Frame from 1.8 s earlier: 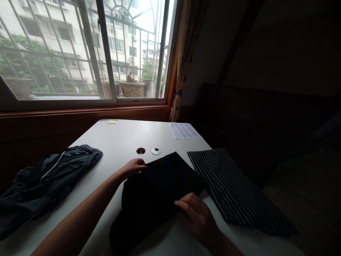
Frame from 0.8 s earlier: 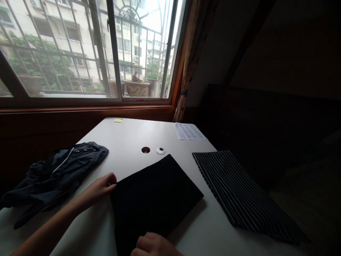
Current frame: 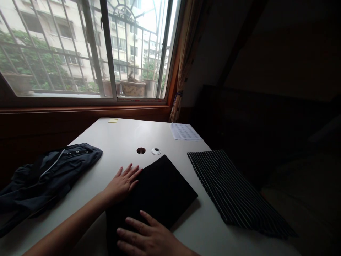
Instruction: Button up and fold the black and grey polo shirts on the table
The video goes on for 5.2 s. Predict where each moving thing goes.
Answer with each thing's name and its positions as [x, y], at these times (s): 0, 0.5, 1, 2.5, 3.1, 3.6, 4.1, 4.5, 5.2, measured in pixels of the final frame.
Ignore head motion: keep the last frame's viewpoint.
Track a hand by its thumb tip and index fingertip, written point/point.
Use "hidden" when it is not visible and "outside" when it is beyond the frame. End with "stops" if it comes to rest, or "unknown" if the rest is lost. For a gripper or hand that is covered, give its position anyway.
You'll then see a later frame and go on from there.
left hand: [137, 181]/[143, 169] [133, 183]/[138, 171] [133, 179]/[136, 170] [135, 163]/[138, 162] [130, 159]/[133, 160] [150, 176]/[154, 165] [138, 165]/[140, 157] [137, 162]/[137, 156] [138, 163]/[139, 163]
right hand: outside/[120, 245] outside [161, 240]/[156, 221] [178, 171]/[173, 169] [180, 168]/[176, 167] [153, 180]/[155, 167] [172, 175]/[172, 166] [176, 169]/[175, 168] [175, 164]/[176, 164]

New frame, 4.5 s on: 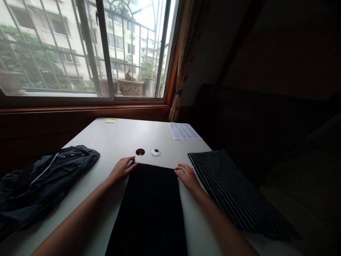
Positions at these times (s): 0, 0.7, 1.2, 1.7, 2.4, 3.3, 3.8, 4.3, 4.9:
black polo shirt: [150, 210] [151, 207] [150, 207] [173, 205] [240, 183] [235, 188] [238, 192] [232, 192] [229, 188]
left hand: [136, 164]/[136, 158] [138, 166]/[139, 165] [140, 162]/[138, 160] [154, 174]/[151, 155] [205, 149]/[196, 139] [224, 189]/[205, 167] [227, 196]/[221, 181] [197, 154]/[193, 150] [192, 151]/[192, 149]
right hand: [176, 171]/[176, 170] [175, 165]/[177, 166] [172, 204]/[173, 178] [197, 205]/[191, 184] [256, 165]/[247, 152] [246, 183]/[242, 181] [247, 184]/[246, 184] [229, 160]/[231, 158] [225, 153]/[226, 148]

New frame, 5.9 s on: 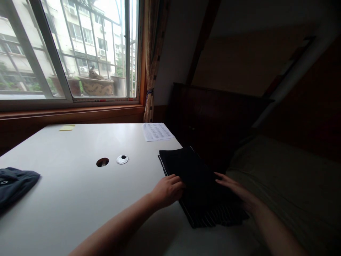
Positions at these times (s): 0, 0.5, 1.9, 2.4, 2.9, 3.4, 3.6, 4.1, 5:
black polo shirt: [198, 181] [199, 181] [200, 186] [198, 184] [196, 186] stops
left hand: [183, 192]/[186, 191] [190, 201]/[198, 197] [196, 205]/[199, 196] [174, 169]/[171, 159] [171, 168]/[168, 156] unknown
right hand: [216, 179]/[212, 174] [217, 180]/[213, 174] [222, 188]/[219, 182] [189, 215]/[186, 191] [184, 171]/[183, 159] [197, 178]/[196, 169] [193, 197]/[189, 180] [189, 234]/[182, 205] [186, 172]/[186, 162]

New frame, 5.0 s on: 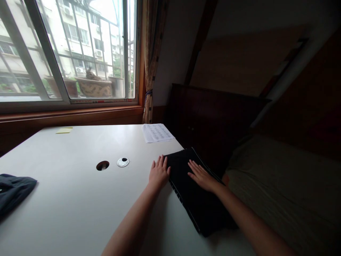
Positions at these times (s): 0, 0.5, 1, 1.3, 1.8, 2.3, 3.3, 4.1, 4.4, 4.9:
left hand: [171, 167]/[167, 157] [175, 172]/[175, 161] [177, 175]/[178, 165] [174, 170]/[174, 161] [172, 170]/[171, 160] [169, 167]/[168, 158] [166, 166]/[165, 158] [153, 183]/[153, 171] [129, 212]/[134, 192] [7, 232]/[19, 205]
right hand: [188, 174]/[188, 163] [189, 159]/[189, 150] [190, 153]/[192, 148] [190, 153]/[190, 145] [181, 160]/[178, 154] [181, 160]/[179, 153] [205, 191]/[204, 180] [188, 209]/[185, 189] [184, 244]/[179, 214] [142, 248]/[135, 217]

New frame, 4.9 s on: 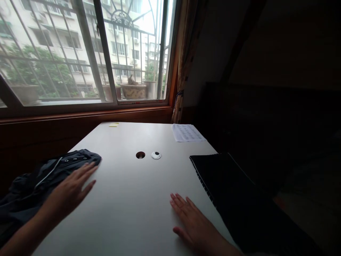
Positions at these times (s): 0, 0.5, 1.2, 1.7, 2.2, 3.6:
grey polo shirt with white trim: [45, 181] [46, 186] [62, 199] [106, 205] [132, 209] [131, 205]
left hand: [94, 183]/[98, 168] [47, 175]/[48, 174] [124, 185]/[130, 183] unknown
right hand: [175, 230]/[169, 203] [161, 213]/[155, 193] [164, 210]/[157, 192] [164, 207]/[157, 190] [180, 197]/[175, 192] [163, 203]/[154, 190]

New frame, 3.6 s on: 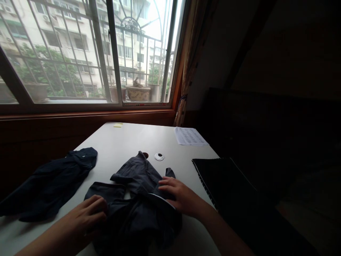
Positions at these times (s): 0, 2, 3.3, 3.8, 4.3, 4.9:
grey polo shirt with white trim: [137, 203] hidden [142, 190] [141, 192] [140, 208] [140, 214]

